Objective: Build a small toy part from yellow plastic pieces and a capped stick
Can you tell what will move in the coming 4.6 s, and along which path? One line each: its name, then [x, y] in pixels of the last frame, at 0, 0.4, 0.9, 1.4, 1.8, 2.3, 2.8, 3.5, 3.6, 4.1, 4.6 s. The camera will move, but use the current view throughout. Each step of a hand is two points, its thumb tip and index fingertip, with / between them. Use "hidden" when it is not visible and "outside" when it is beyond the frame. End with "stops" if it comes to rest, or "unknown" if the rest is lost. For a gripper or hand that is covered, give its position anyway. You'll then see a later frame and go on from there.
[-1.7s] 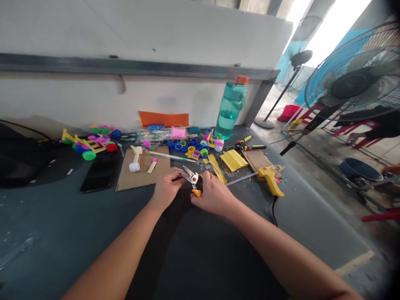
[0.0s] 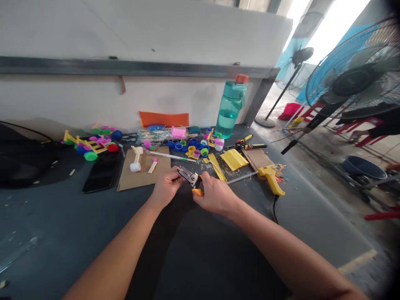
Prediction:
orange-handled wire stripper pliers: [196, 182] [195, 182] [195, 185] [201, 185] [206, 179] [202, 180] [205, 178] [205, 179] stops
short thin white stick: hidden hidden hidden [184, 175] [187, 169] [186, 170] [184, 169] [188, 172] [189, 172] [193, 173] [195, 176]
left hand: [190, 177]/[189, 182] [190, 180]/[188, 183] [191, 180]/[189, 185] [186, 173]/[187, 178] [186, 169]/[187, 177] [185, 169]/[187, 177] [181, 166]/[180, 180] [185, 171]/[184, 182] [186, 171]/[185, 183] [190, 174]/[194, 179] [192, 179]/[197, 182]
right hand: [195, 193]/[202, 185] [194, 193]/[201, 183] [194, 197]/[201, 188] [192, 190]/[199, 186] [208, 175]/[199, 192] [205, 172]/[189, 187] [199, 180]/[197, 192] [202, 181]/[195, 193] stops

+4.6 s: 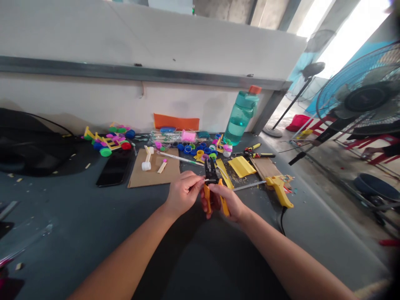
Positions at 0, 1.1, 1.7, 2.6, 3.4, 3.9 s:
short thin white stick: [206, 179] [195, 169] [198, 176] stops
left hand: [203, 182]/[207, 185] [191, 170]/[193, 180] [197, 174]/[192, 187] stops
right hand: [210, 185]/[204, 196] [205, 185]/[206, 196] [200, 193]/[203, 200] [201, 190]/[203, 200] [199, 186]/[203, 199] [198, 188]/[205, 202]

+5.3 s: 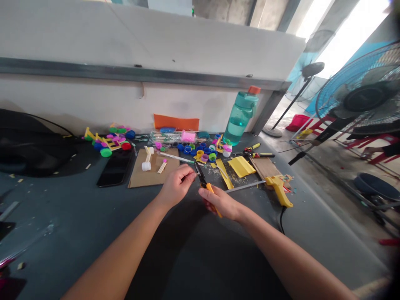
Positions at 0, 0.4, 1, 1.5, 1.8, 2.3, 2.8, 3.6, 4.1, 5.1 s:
orange-handled wire stripper pliers: [206, 185] [211, 181] [206, 182] [206, 183] [205, 183] [205, 184] [203, 185] [209, 179] [227, 160] [247, 159]
right hand: [199, 188]/[207, 200] [200, 188]/[205, 188] [204, 191]/[210, 180] [203, 191]/[210, 182] [203, 193]/[209, 183] [202, 191]/[209, 186] [201, 194]/[207, 183] [202, 187]/[210, 182] [224, 168]/[234, 159] [224, 165]/[221, 168]

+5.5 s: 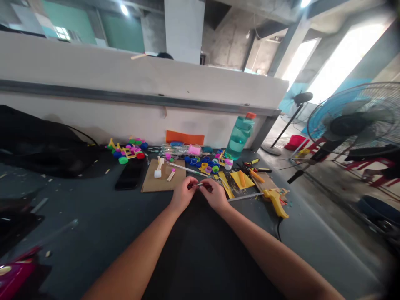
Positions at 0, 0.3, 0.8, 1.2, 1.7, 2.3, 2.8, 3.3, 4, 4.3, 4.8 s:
short thin white stick: [199, 184] [202, 183] [202, 182] [222, 170] [212, 176] [204, 182] [202, 181] [204, 179] [200, 183] stops
wooden stick with white cap: [159, 167] [159, 167] [158, 166] [194, 183] [205, 196] [206, 196] [206, 199] [202, 199] stops
left hand: [198, 185]/[198, 184] [197, 183]/[197, 185] [161, 172]/[158, 167] [190, 182]/[190, 182] [199, 186]/[196, 189] [200, 187]/[199, 188] [202, 188]/[203, 187] [200, 189]/[202, 186] [192, 183]/[195, 181] [194, 183]/[194, 186] [194, 183]/[194, 186]
right hand: [201, 186]/[199, 184] [206, 181]/[205, 184] [206, 182]/[205, 184] [224, 172]/[225, 173] [213, 178]/[215, 179] [206, 183]/[207, 184] [208, 181]/[206, 182] [210, 181]/[208, 180] [207, 183]/[203, 183] stops

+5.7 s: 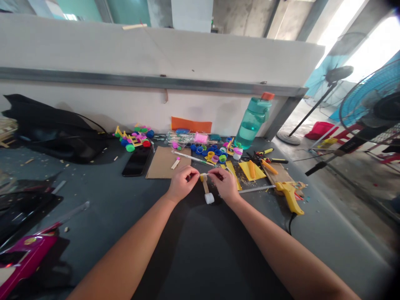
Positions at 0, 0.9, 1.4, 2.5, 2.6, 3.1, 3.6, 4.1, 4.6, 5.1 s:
short thin white stick: [204, 174] [203, 174] [203, 174] [212, 166] [212, 166] [211, 167] [212, 167] [201, 173] [219, 183] [214, 179]
wooden stick with white cap: [207, 188] [207, 188] [207, 188] [162, 163] [161, 163] [161, 157] stops
left hand: [199, 174]/[199, 177] [197, 174]/[198, 177] [196, 173]/[198, 175] [162, 157]/[162, 152] [164, 156]/[161, 151] [163, 166]/[158, 167] [158, 153]/[154, 152] [151, 141]/[158, 138] [215, 184]/[216, 189] [211, 182]/[210, 187]
right hand: [210, 174]/[208, 174] [210, 174]/[207, 174] [210, 174]/[208, 174] [217, 168]/[216, 168] [217, 168]/[217, 168] [217, 169]/[216, 169] [217, 169]/[216, 169] [209, 176]/[207, 177] [225, 181]/[223, 184] [235, 183]/[238, 185]

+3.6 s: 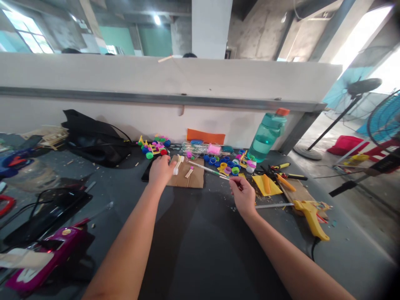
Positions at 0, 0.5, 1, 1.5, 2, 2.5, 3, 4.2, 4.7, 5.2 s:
short thin white stick: [225, 178] [215, 183] [232, 195] [227, 190] [225, 189] [218, 177] [218, 178] [220, 178] [237, 201] [237, 203]
long yellow plastic strip: [245, 184] [245, 184] [245, 184] [246, 183] [249, 183] [243, 178] [234, 189] [241, 200] [253, 230] [251, 226]
left hand: [175, 161]/[171, 160] [171, 150]/[177, 148] [228, 195]/[229, 200] [224, 192]/[223, 198] [222, 191]/[222, 197] [218, 182]/[218, 188] [218, 181]/[219, 185] [220, 183]/[221, 189] [235, 200]/[235, 210] [231, 202]/[236, 188]
right hand: [230, 180]/[229, 180] [223, 187]/[221, 188] [239, 193]/[237, 196] [249, 196]/[252, 199] [258, 195]/[258, 198] [257, 191]/[256, 193] [250, 199]/[248, 201] [254, 192]/[247, 188] [241, 199]/[237, 202] [240, 200]/[235, 201]

